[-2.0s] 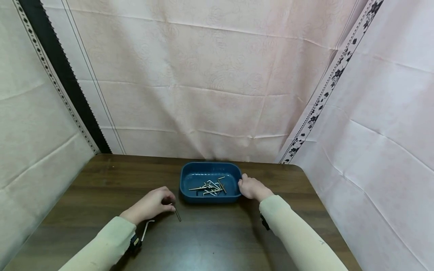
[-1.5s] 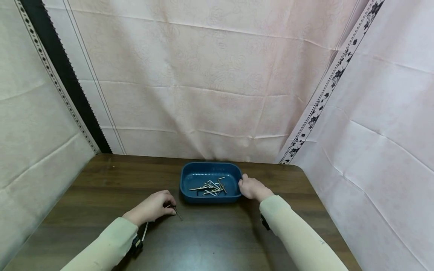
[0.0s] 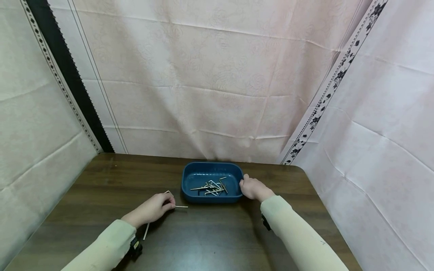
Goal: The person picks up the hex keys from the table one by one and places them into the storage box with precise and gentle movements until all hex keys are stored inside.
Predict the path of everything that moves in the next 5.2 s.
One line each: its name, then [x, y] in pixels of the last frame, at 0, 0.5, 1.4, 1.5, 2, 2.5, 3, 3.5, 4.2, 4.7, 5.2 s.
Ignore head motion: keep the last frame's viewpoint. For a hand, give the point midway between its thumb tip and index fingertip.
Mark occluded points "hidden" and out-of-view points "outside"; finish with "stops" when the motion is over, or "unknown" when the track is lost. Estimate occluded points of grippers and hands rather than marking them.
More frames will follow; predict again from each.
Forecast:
metal L-shaped hex key: [179, 206] [179, 196] [206, 171] [206, 173] [206, 180] [204, 184] stops
left hand: [172, 206] [173, 197] [201, 173] [203, 175] [203, 179] [203, 178] [188, 179] [167, 187] [158, 196] stops

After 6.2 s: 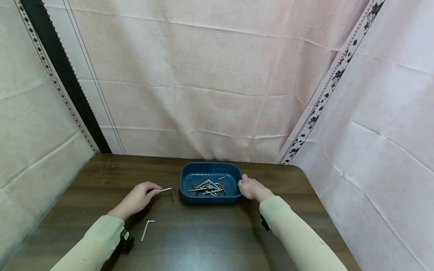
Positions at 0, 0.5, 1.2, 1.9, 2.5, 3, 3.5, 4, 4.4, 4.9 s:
metal L-shaped hex key: [165, 190] [166, 178] [201, 168] [205, 172] [203, 177] [199, 180] stops
left hand: [158, 191] [159, 182] [193, 171] [201, 173] [201, 176] [190, 181] [165, 200] [154, 218] [153, 220] [152, 221]

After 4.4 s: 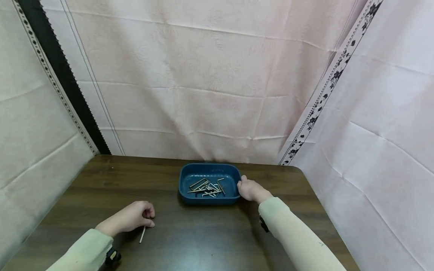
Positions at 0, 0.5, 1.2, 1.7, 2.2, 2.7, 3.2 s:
metal L-shaped hex key: [144, 231] [143, 231] [153, 222] [167, 200] [181, 188] [197, 178] [202, 182]
left hand: [152, 222] [150, 223] [157, 211] [166, 190] [178, 179] [196, 171] [200, 178]

